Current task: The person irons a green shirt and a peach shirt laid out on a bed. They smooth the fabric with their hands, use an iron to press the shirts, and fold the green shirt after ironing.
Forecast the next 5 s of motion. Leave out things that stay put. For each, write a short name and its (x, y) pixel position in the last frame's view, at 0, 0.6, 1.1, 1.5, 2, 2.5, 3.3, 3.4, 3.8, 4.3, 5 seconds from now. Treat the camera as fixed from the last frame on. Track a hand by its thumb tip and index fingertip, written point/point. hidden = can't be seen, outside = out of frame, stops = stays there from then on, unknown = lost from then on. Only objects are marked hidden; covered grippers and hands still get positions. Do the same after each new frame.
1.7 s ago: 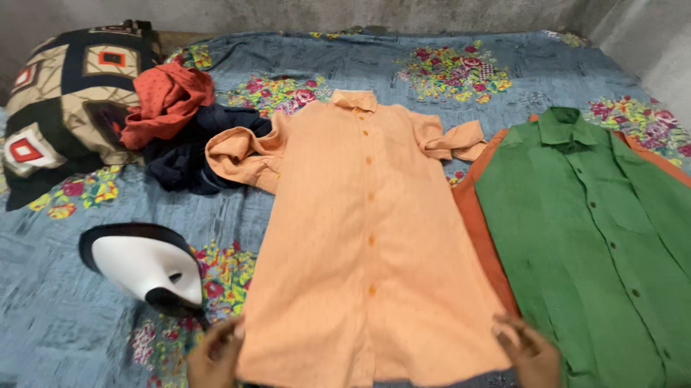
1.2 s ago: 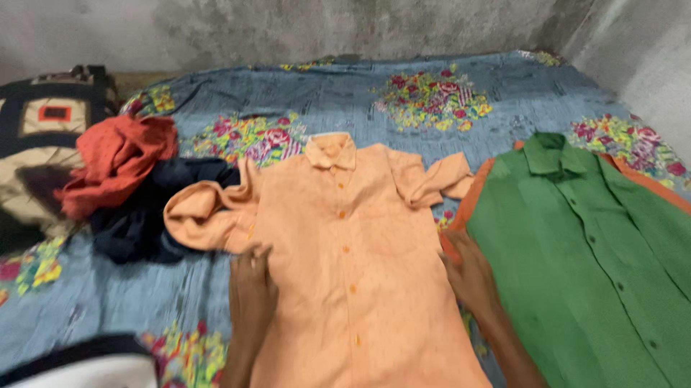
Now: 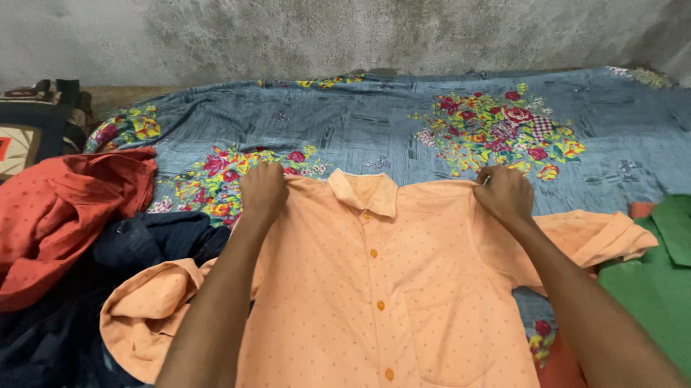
peach dotted shirt: (387, 350) (392, 361) (382, 332) (382, 344) (393, 336) (393, 343) (384, 331) stops
left hand: (276, 178)/(276, 178) (297, 327)/(280, 296) outside outside/(246, 359) (173, 305)/(174, 274) (259, 360)/(239, 336) outside outside outside outside (323, 333)/(310, 301)
right hand: (479, 186)/(480, 181) (436, 324)/(443, 290) outside outside outside outside outside outside outside outside (401, 338)/(401, 302)

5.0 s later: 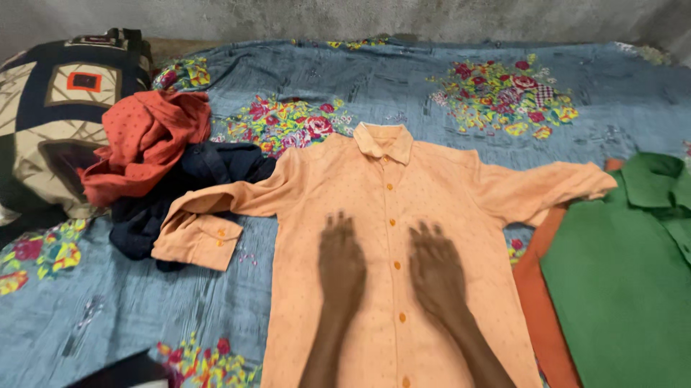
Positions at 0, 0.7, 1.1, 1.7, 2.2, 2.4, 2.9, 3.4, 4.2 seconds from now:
peach dotted shirt: (397, 269) (422, 256) (424, 252) (412, 278) (405, 272) (404, 275) (397, 292) stops
left hand: (353, 246)/(343, 221) (359, 223)/(349, 201) (365, 222)/(348, 201) (365, 226)/(353, 207) (364, 226)/(352, 209) (365, 225)/(353, 206) (365, 259)/(351, 234) outside outside
right hand: (414, 256)/(416, 229) (317, 142)/(318, 138) (288, 147)/(290, 142) (472, 160)/(473, 148) (448, 162)/(450, 145) (420, 168)/(424, 150) (421, 302)/(427, 271) outside outside

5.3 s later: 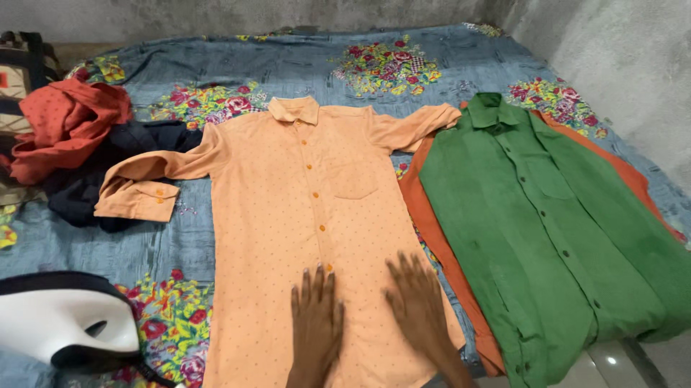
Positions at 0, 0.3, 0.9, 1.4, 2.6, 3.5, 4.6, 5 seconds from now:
white and black electric iron: (67, 321) (67, 321) (116, 325) (298, 286) (238, 121) (260, 203) (294, 198) (264, 147)
left hand: (340, 299)/(329, 273) (268, 327)/(247, 308) (123, 338)/(115, 353) (293, 279)/(300, 289) (217, 210)/(212, 185) (219, 210)/(215, 194) (221, 209)/(216, 193) (226, 208)/(217, 191)
right hand: (389, 293)/(393, 263) (387, 278)/(393, 252) (287, 348)/(280, 328) (318, 356)/(313, 299) (234, 125)/(233, 99) (257, 206)/(263, 182) (300, 206)/(304, 178) (262, 150)/(259, 126)

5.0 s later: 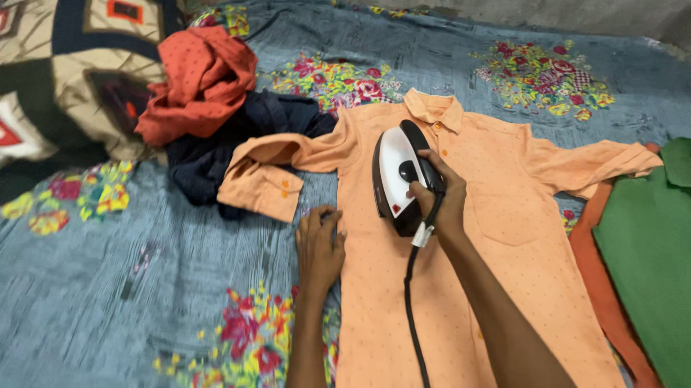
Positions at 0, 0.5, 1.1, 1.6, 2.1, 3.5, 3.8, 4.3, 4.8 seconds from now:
white and black electric iron: (405, 176) (392, 280) (381, 334) outside outside (450, 311) (432, 217) (429, 193) outside
left hand: (344, 236)/(339, 213) (347, 343)/(337, 307) (344, 353)/(334, 321) outside outside (379, 323)/(384, 293) (373, 315)/(368, 287) (375, 318)/(367, 288) (382, 381)/(370, 348)
right hand: (415, 185)/(418, 154) (403, 301)/(407, 264) (395, 354)/(396, 313) outside outside (437, 315)/(457, 288) (434, 221)/(447, 193) (432, 199)/(440, 166) outside

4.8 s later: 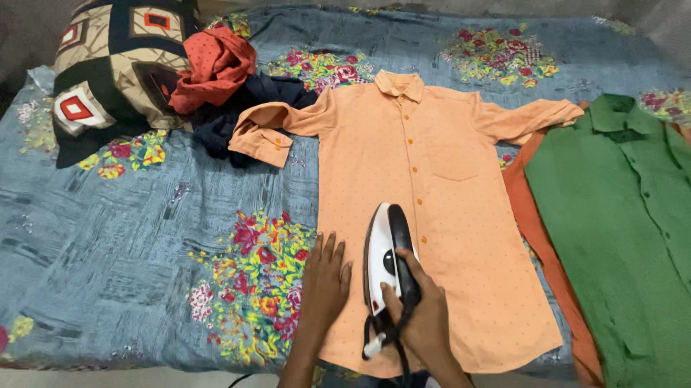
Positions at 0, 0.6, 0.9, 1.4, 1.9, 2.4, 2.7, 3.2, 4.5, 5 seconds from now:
white and black electric iron: (390, 264) (492, 226) (484, 212) (459, 208) (471, 300) (461, 220) (480, 287) (469, 258) (503, 267) (511, 226)
left hand: (349, 264)/(341, 243) (376, 269)/(368, 246) (432, 277)/(418, 247) (465, 374)/(460, 354) (411, 246)/(410, 235) (422, 271)/(418, 254) (442, 338)/(425, 312) (438, 318)/(412, 288) (420, 237)/(425, 219) (333, 304)/(333, 284)
right hand: (388, 289)/(400, 257) (517, 267)/(538, 235) (492, 221)/(502, 196) (466, 221)/(473, 196) (476, 331)/(488, 298) (470, 239)/(474, 207) (490, 317)/(501, 284) (479, 283)/(485, 251) (515, 289)/(523, 255) (521, 242)/(530, 215)

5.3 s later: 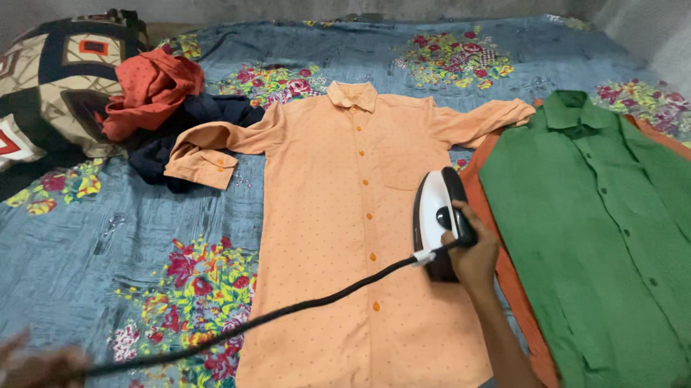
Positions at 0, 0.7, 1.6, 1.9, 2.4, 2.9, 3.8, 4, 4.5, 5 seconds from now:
white and black electric iron: (442, 221) (402, 164) (391, 117) (418, 141) (417, 104) (440, 175) (446, 235) (452, 244) (469, 299) (444, 231)
left hand: (7, 328)/(28, 301) (366, 201)/(359, 184) (365, 194)/(363, 174) (364, 195)/(363, 177) (362, 196)/(363, 170) (363, 196)/(364, 175) (363, 211)/(370, 190) (378, 240)/(379, 224) (373, 245)/(374, 230) (374, 245)/(373, 231)
right hand: (447, 234)/(454, 204) (412, 175)/(413, 149) (397, 121)/(398, 98) (426, 146)/(427, 121) (422, 107)/(424, 86) (450, 190)/(454, 163) (457, 258)/(463, 229) (465, 262)/(468, 231) (485, 331)/(489, 293) (455, 248)/(458, 216)

